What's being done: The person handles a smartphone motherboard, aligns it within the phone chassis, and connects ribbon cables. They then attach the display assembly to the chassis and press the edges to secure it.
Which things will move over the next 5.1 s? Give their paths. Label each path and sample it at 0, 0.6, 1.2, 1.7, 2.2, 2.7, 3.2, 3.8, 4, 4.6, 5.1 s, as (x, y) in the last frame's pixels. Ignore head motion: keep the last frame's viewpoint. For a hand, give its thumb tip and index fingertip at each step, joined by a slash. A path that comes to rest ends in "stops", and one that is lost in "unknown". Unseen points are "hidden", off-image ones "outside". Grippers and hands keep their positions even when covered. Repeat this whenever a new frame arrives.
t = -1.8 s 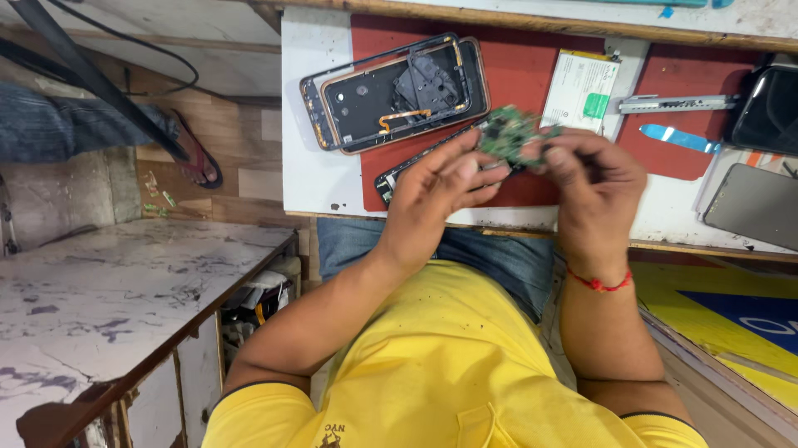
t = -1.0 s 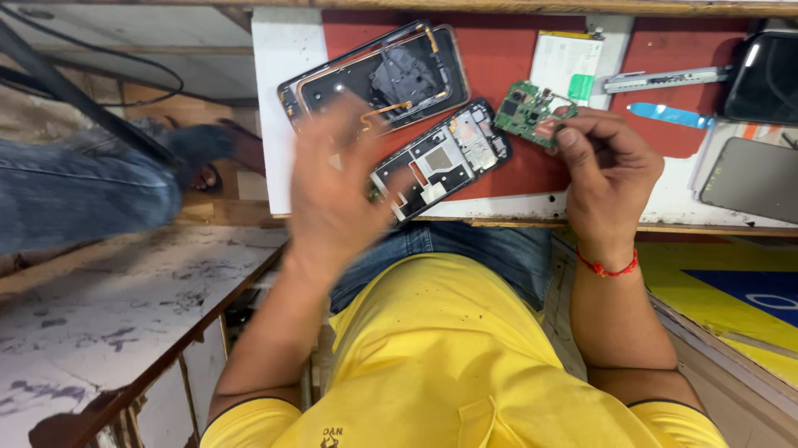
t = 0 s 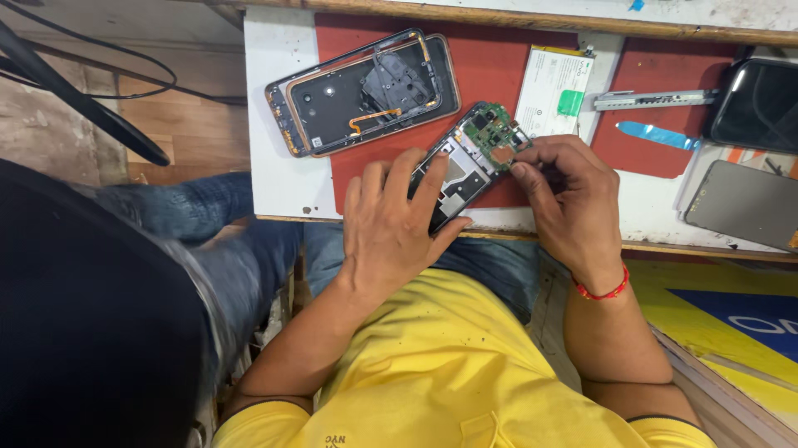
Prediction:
green phone motherboard: (495, 134) (493, 130) (494, 128) (496, 132) (490, 130) (487, 131) (492, 138) (503, 122) (505, 131) (500, 164) (501, 155)
black phone chassis: (458, 173) (456, 174) (459, 172) (467, 172) (466, 173) (465, 176) (477, 196) (482, 186) (483, 193) (484, 219) (489, 205)
left hand: (462, 223)/(442, 158) (468, 221)/(439, 157) (468, 215)/(439, 160) (476, 215)/(446, 162) (479, 214)/(449, 164) (475, 214)/(442, 155) (464, 186)/(466, 148) (469, 183)/(472, 147) (469, 184)/(474, 146) (470, 188)/(473, 172) (473, 174)/(476, 167)
right hand: (519, 166)/(522, 159) (514, 171)/(518, 159) (526, 170)/(530, 160) (522, 156)/(523, 147) (523, 142)/(528, 136) (518, 148)/(520, 140) (526, 148)/(527, 141) (539, 138)/(546, 126) (540, 149)/(549, 134) (542, 184)/(552, 173) (555, 169)/(559, 159)

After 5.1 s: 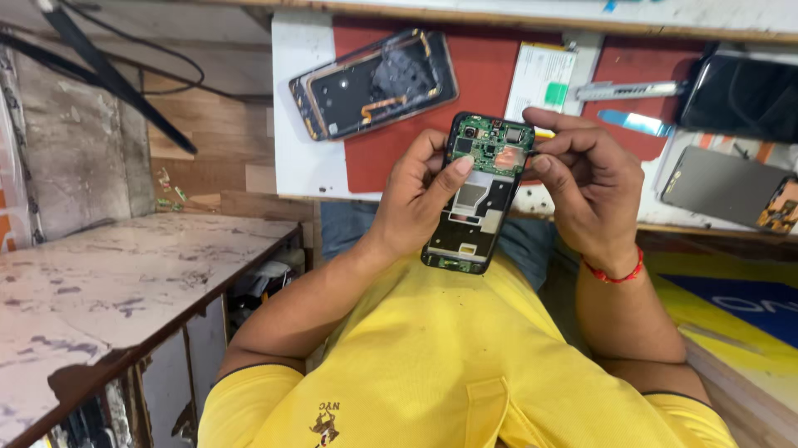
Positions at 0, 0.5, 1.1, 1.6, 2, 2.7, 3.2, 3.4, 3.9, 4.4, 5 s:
green phone motherboard: (490, 146) (507, 106) (470, 145) (435, 140) (438, 152) (440, 146) (446, 148) (450, 148) (426, 137) (446, 128) (444, 124)
black phone chassis: (478, 193) (500, 158) (464, 196) (434, 189) (430, 199) (434, 192) (437, 194) (440, 195) (420, 184) (438, 174) (444, 184)
tiny black camera module: hidden hidden hidden hidden hidden hidden hidden hidden (483, 134) (495, 136) (437, 141)
left hand: (463, 163)/(467, 157) (490, 130)/(487, 124) (463, 158)/(470, 143) (431, 161)/(441, 142) (429, 175)/(438, 154) (431, 170)/(441, 145) (434, 177)/(446, 150) (434, 180)/(446, 154) (415, 168)/(425, 145) (425, 161)/(441, 145) (434, 162)/(446, 143)
right hand: (541, 158)/(545, 149) (551, 105)/(563, 100) (531, 141)/(539, 138) (494, 146)/(494, 137) (487, 148)/(487, 139) (498, 146)/(499, 130) (465, 173)/(473, 119) (467, 170)/(480, 127) (522, 140)/(525, 133) (504, 143)/(505, 139) (450, 152)/(445, 141)

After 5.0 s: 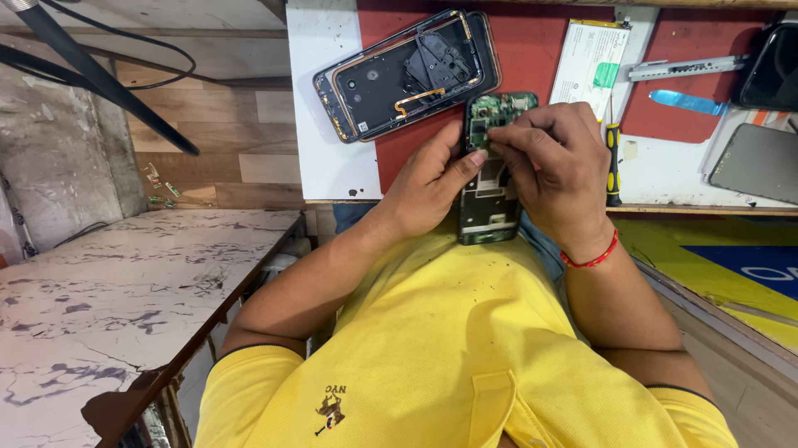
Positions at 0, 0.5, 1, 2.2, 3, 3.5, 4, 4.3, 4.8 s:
green phone motherboard: (494, 115) (501, 116) (504, 118) (519, 137) (518, 142) (513, 138) (504, 114) (501, 115) (480, 142)
black phone chassis: (491, 177) (490, 177) (491, 179) (496, 185) (492, 188) (492, 181) (482, 165) (481, 163) (463, 192)
left hand: (482, 154)/(491, 133) (473, 152)/(496, 145) (478, 147)/(496, 151) (486, 157)/(487, 162) (483, 158)/(479, 168) (480, 145)/(475, 163) (467, 141)/(487, 138) (464, 147)/(484, 134) (452, 162)/(469, 139)
right hand: (501, 143)/(499, 132) (495, 148)/(493, 135) (494, 149)/(492, 135) (498, 151)/(520, 111) (494, 154)/(518, 119) (514, 148)/(517, 116) (517, 150)/(542, 89) (515, 146)/(541, 92) (493, 177)/(510, 133)

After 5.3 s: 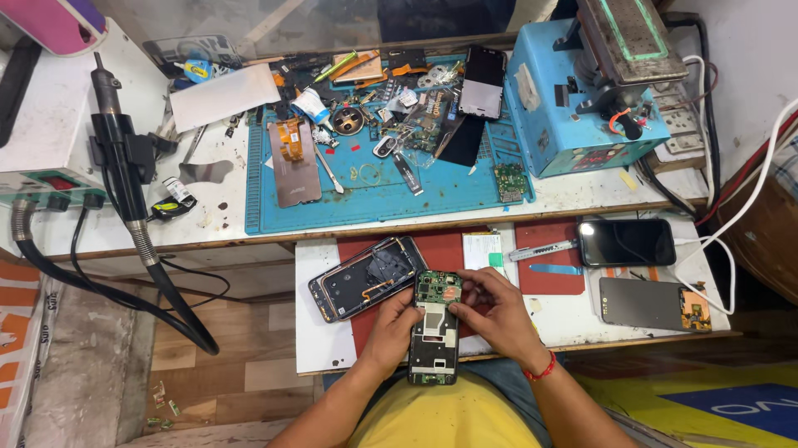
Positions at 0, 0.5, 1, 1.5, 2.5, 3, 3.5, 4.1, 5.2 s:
green phone motherboard: (439, 289) (451, 270) (458, 259) (468, 219) (476, 261) (477, 259) (503, 252) (504, 256) (475, 260)
black phone chassis: (435, 327) (442, 305) (443, 302) (443, 268) (448, 296) stops
phone rim frame with orange flex cable: (362, 280) (362, 280) (362, 280) (362, 280) (366, 272) (365, 251) (373, 208) (363, 220) (363, 220)
left hand: (422, 311)/(438, 299) (432, 281)/(432, 257) (437, 281)/(435, 248) (433, 270)/(423, 236) (375, 299)/(351, 245) (369, 271)/(334, 231) (372, 205)/(337, 189) (431, 294)/(413, 269) (446, 331)/(422, 267)
right hand: (453, 309)/(456, 276) (479, 268)/(479, 262) (484, 264)/(485, 258) (493, 232)/(495, 220) (499, 269)/(501, 261) (503, 268)/(504, 259) (525, 265)/(530, 256) (526, 268)/(529, 259) (498, 271)/(501, 261)

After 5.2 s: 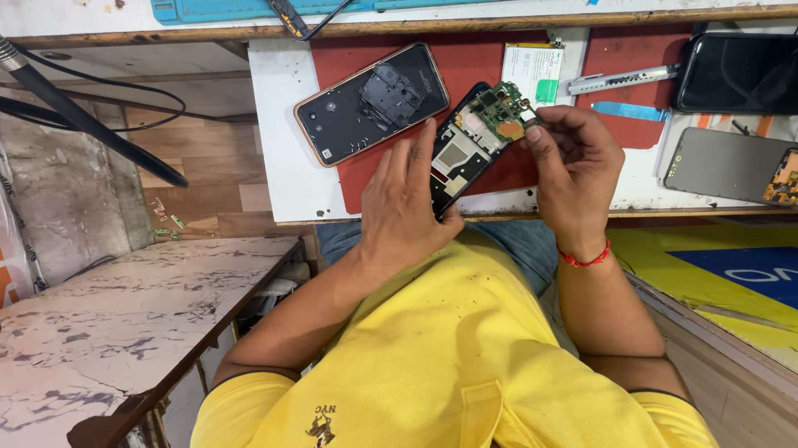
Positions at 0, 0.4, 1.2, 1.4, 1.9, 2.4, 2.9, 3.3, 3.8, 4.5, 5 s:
green phone motherboard: (503, 112) (490, 114) (490, 116) (490, 115) (489, 111) (509, 136) (485, 148) (489, 150) (489, 160) (472, 169) (477, 190)
black phone chassis: (458, 154) (457, 150) (463, 152) (463, 152) (464, 149) (492, 185) (468, 196) (468, 196) (465, 203) (454, 216) (456, 232)
left hand: (449, 208)/(425, 118) (451, 206)/(425, 112) (452, 206)/(428, 114) (453, 206)/(429, 115) (455, 208)/(429, 117) (475, 195)/(470, 151) (457, 182)/(469, 157) (457, 186)/(469, 164) (454, 188)/(466, 163) (455, 178)/(461, 163) (473, 203)/(472, 167)
right hand: (534, 131)/(542, 115) (524, 132)/(530, 113) (522, 129)/(526, 116) (521, 129)/(526, 116) (518, 126)/(530, 108) (508, 154)/(532, 102) (483, 171)/(501, 123) (497, 163)/(502, 118) (509, 138)/(504, 123) (469, 185)/(468, 139) (477, 207)/(469, 168)

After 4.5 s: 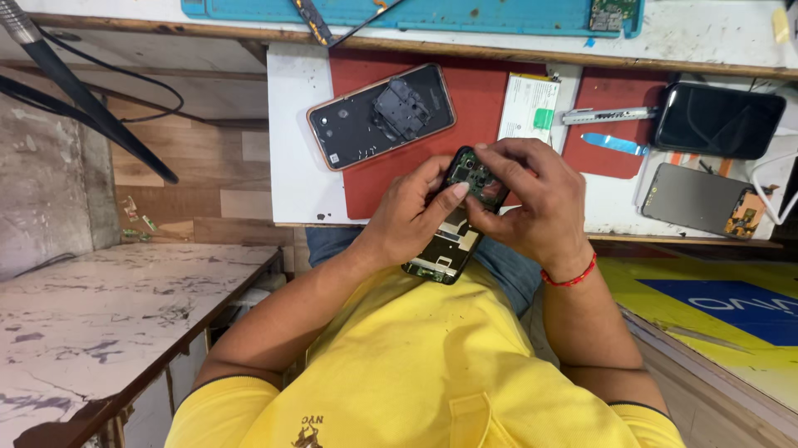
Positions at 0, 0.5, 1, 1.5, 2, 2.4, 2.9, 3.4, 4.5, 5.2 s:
green phone motherboard: (478, 178) (481, 198) (481, 191) (480, 187) (478, 182) (462, 172) (470, 200) (453, 160) (453, 160) (460, 169)
black phone chassis: (456, 221) (458, 237) (457, 232) (455, 228) (462, 220) (454, 213) (462, 237) (451, 202) (460, 204) (466, 207)
left hand: (462, 186)/(467, 172) (477, 210)/(477, 177) (473, 209)/(471, 175) (458, 187)/(465, 179) (460, 183)/(457, 185) (459, 180)/(449, 178) (473, 208)/(460, 196) (448, 169)/(436, 164) (451, 167)/(431, 168) (459, 179)/(439, 178)
right hand: (473, 193)/(477, 149) (479, 215)/(477, 176) (479, 208)/(485, 167) (480, 207)/(490, 165) (492, 195)/(498, 162) (509, 190)/(501, 148) (490, 186)/(495, 178) (506, 179)/(494, 161) (498, 185)/(495, 169) (501, 184)/(496, 174)

